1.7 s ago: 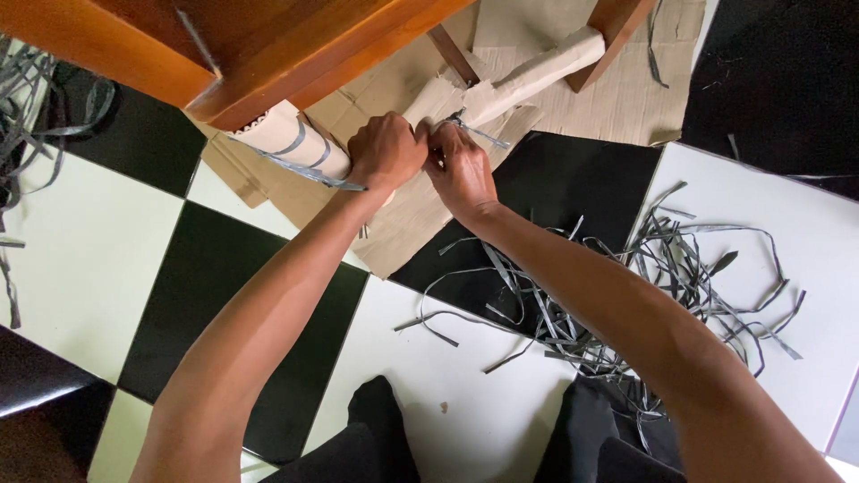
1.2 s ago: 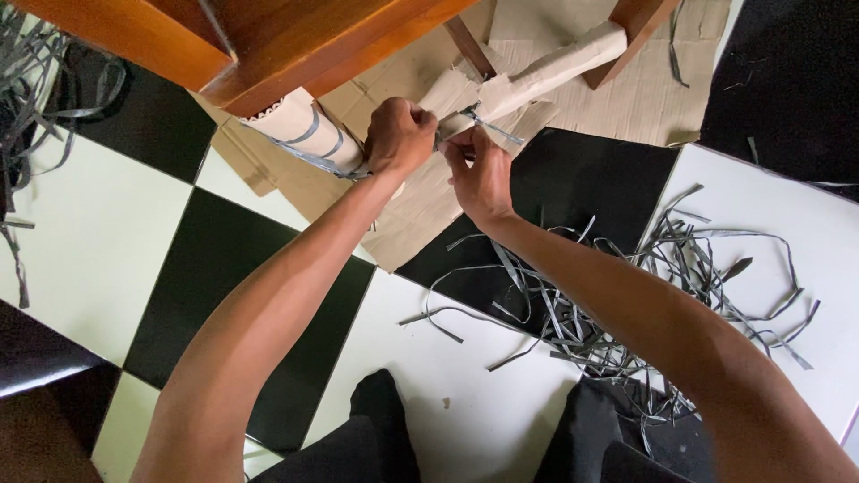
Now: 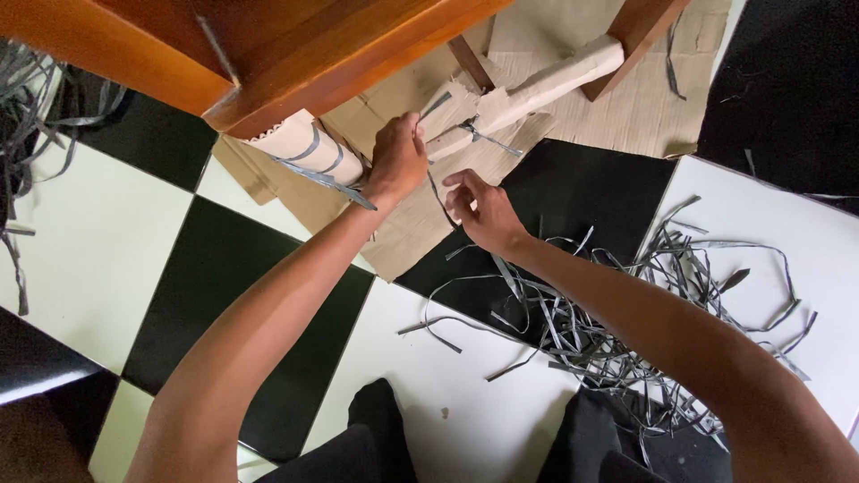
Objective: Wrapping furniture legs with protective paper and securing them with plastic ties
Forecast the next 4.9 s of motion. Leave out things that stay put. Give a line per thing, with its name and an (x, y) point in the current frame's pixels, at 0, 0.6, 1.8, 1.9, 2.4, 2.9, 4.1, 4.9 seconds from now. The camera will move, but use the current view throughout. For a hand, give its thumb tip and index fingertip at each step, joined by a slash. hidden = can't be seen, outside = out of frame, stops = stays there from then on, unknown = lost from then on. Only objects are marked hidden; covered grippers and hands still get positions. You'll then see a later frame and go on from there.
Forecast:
gray plastic tie: (429, 168) (430, 153) (438, 141) stops
left hand: (417, 131)/(421, 133) (421, 139)/(425, 133) (417, 139)/(421, 145) (418, 140)/(424, 143) (421, 139)/(419, 117) (419, 140)/(424, 127) (417, 151)/(418, 148) (417, 154)/(414, 133)
right hand: (455, 197)/(446, 187) (442, 172)/(436, 182) (435, 140)/(439, 140) (434, 140)/(437, 138) (437, 142)/(439, 146) (430, 152)/(427, 146) (431, 156)/(429, 156) (482, 191)/(488, 187)

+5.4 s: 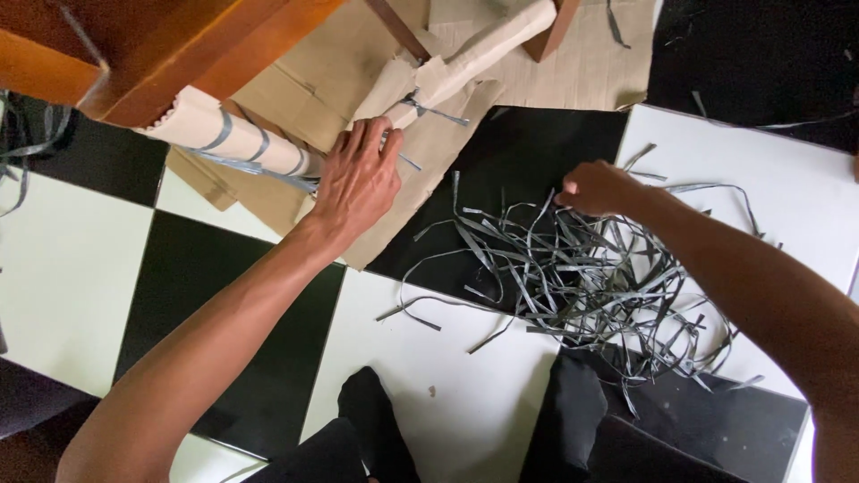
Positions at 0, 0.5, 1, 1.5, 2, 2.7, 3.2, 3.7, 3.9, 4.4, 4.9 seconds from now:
gray plastic tie: (549, 203) (517, 198) (448, 181) (514, 134) (449, 108) (436, 71) (434, 84) (444, 71) stops
left hand: (387, 155)/(397, 133) (395, 164)/(403, 144) (456, 196)/(457, 208) (424, 102)/(415, 74) (438, 99)/(439, 79) (429, 77)/(435, 72) (420, 73)/(428, 61) (420, 88)/(428, 77) (430, 80)/(433, 69) (437, 21)/(439, 27) (430, 87)/(436, 73)
right hand: (559, 200)/(572, 200) (517, 207)/(525, 212) (450, 185)/(453, 188) (514, 140)/(503, 151) (452, 102)/(439, 103) (440, 94)/(437, 106) (454, 105)/(447, 101) (453, 87)/(446, 83) (448, 71)/(442, 64) (441, 70)/(438, 88) (446, 83)/(451, 87)

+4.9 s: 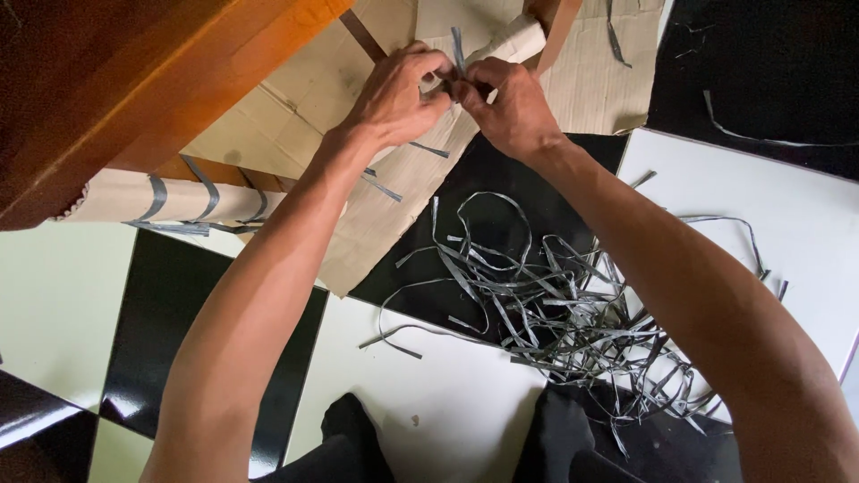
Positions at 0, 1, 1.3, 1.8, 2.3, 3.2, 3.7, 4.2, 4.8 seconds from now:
gray plastic tie: (455, 79) (450, 97) (446, 92) (440, 88) (438, 94) (452, 91) (469, 94) (456, 89) (452, 97)
left hand: (440, 94)/(447, 78) (444, 101)/(443, 89) (440, 77)/(436, 85) (406, 49)/(410, 61) (415, 34)/(424, 39) (456, 88)/(444, 102) (466, 94)/(476, 89) (438, 76)/(453, 58) (451, 97)/(440, 96)
right hand: (457, 93)/(463, 97) (469, 90)/(473, 76) (461, 89)/(460, 78) (478, 131)/(473, 123) (486, 153)/(467, 139) (457, 106)/(456, 96) (464, 103)/(456, 90) (453, 100)/(452, 103) (462, 98)/(468, 80)

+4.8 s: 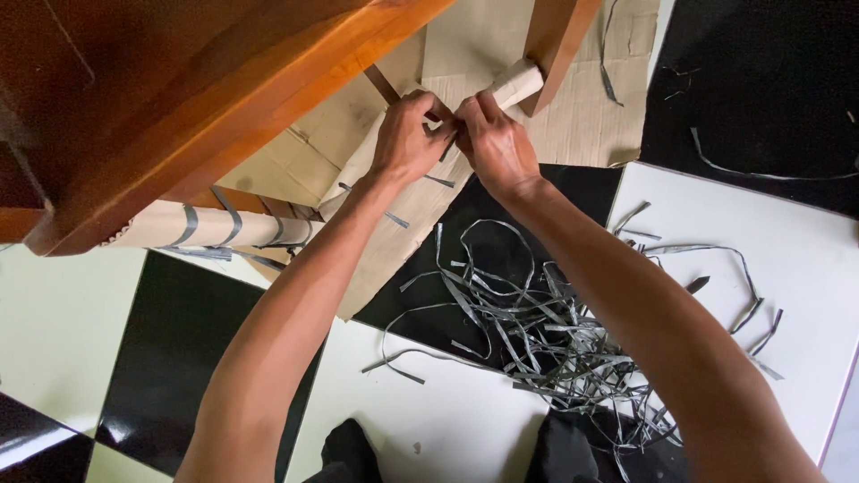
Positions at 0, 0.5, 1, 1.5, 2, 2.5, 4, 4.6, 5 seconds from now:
gray plastic tie: (454, 127) (455, 123) (455, 121) (456, 122) (482, 186) stops
gray plastic tie: hidden hidden hidden hidden hidden (537, 247) (514, 159) (508, 130) (526, 123)
left hand: (451, 125)/(441, 124) (444, 124)/(451, 116) (447, 124)/(456, 116) (450, 125)/(446, 116) (432, 132)/(437, 104) (433, 209)/(452, 183) (509, 96)/(499, 110) (491, 89)/(483, 59) (515, 127)/(534, 89)
right hand: (462, 127)/(468, 111) (467, 130)/(466, 119) (468, 127)/(464, 118) (464, 128)/(470, 123) (515, 197)/(522, 188) (524, 236)/(546, 234) (515, 139)/(512, 138) (526, 163)/(516, 163) (550, 120)/(541, 116)

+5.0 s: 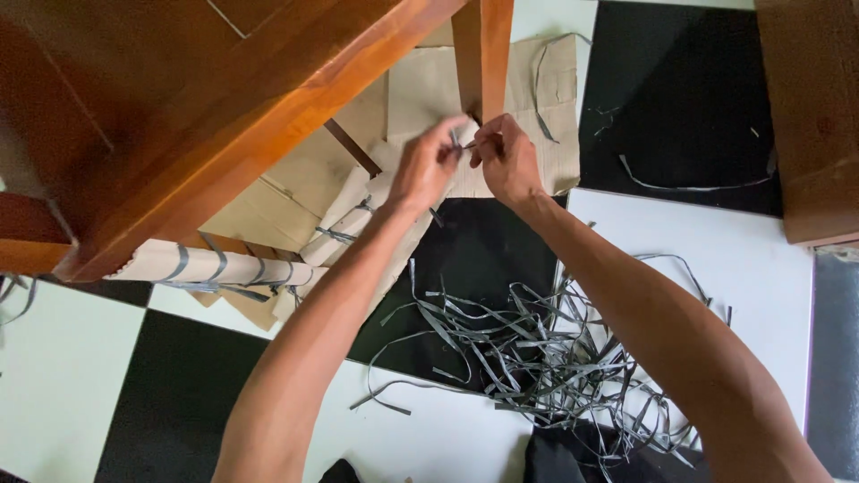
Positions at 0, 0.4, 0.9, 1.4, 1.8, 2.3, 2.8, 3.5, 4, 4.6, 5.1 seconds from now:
gray plastic tie: (466, 146) (453, 136) (462, 131) (464, 131) (451, 148) (451, 152) (443, 159) (440, 152) (437, 157) (443, 164) (453, 146)
left hand: (458, 151)/(468, 117) (457, 141)/(462, 141) (459, 145)/(455, 136) (432, 115)/(462, 105) (445, 147)/(438, 150) (449, 147)/(446, 153) (425, 119)/(426, 120) (418, 122)/(421, 123) (414, 126)/(416, 125) (419, 133)/(422, 134) (449, 151)/(445, 157)
right hand: (485, 141)/(477, 139) (491, 129)/(476, 123) (465, 147)/(458, 143) (458, 142)/(452, 155) (452, 166)/(458, 157) (456, 158)/(461, 159) (469, 188)/(466, 189) (464, 154)/(453, 163) (439, 172)/(435, 178) (457, 165)/(451, 172) (458, 150)/(455, 160)

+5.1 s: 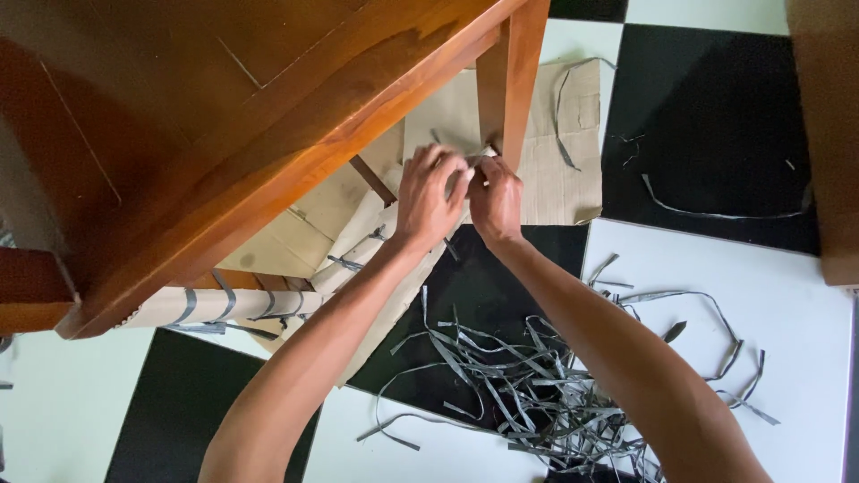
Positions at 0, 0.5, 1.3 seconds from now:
left hand: (467, 166)/(463, 173) (462, 165)/(460, 161) (460, 158)/(460, 151)
right hand: (476, 165)/(473, 176) (472, 148)/(465, 163) (472, 158)/(473, 152)

